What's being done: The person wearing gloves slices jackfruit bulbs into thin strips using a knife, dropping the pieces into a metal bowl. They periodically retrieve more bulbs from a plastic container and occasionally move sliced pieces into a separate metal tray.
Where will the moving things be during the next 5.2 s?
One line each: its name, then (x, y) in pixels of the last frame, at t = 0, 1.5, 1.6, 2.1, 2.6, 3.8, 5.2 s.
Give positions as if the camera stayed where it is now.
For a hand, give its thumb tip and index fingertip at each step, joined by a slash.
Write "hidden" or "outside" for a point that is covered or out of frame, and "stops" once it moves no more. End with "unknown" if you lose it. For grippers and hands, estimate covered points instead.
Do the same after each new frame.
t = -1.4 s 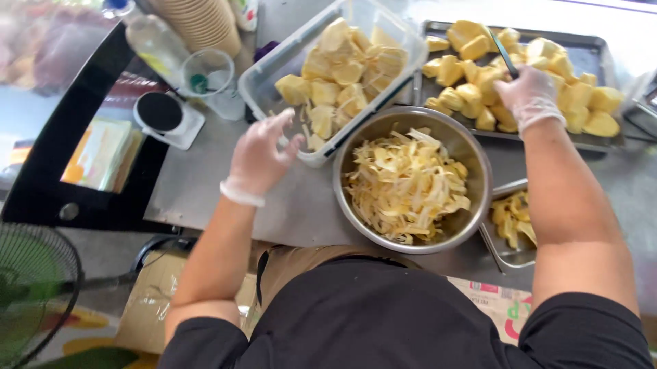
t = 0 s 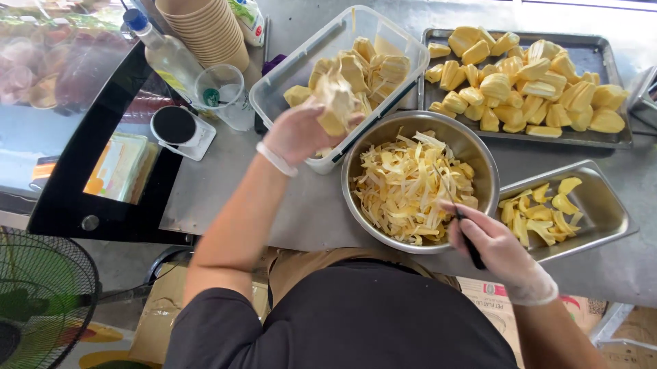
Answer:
black-handled knife: (462, 228) (376, 174) (373, 171) (373, 172) (378, 156) (474, 163) (465, 173)
pale yellow jackfruit bulb: (335, 103) (368, 170) (364, 166) (346, 161) (360, 165) (373, 162) (379, 165)
fibrous jackfruit piece: hidden hidden hidden hidden hidden (447, 142) (386, 218)
left hand: (319, 107)/(339, 89) (361, 166)/(361, 138) (352, 164)/(355, 137) (338, 162)/(339, 134) (346, 165)/(350, 137) (354, 163)/(380, 154) (361, 169)/(379, 150)
right hand: (460, 223)/(442, 203) (394, 196)/(399, 152) (392, 200)/(395, 158) (386, 191)/(388, 150) (390, 191)/(387, 150) (477, 165)/(474, 141) (453, 147)/(446, 143)

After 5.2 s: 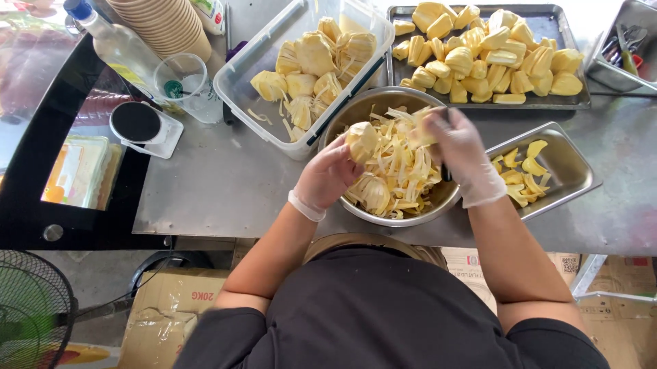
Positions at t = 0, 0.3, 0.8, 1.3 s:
black-handled knife: (446, 144) (379, 149) (378, 163) (373, 145)
pale yellow jackfruit bulb: (361, 141) (354, 137) (362, 139) (372, 153)
right hand: (433, 117)/(426, 115) (397, 172)/(398, 134) (393, 182)/(395, 137) (391, 170)/(397, 121)

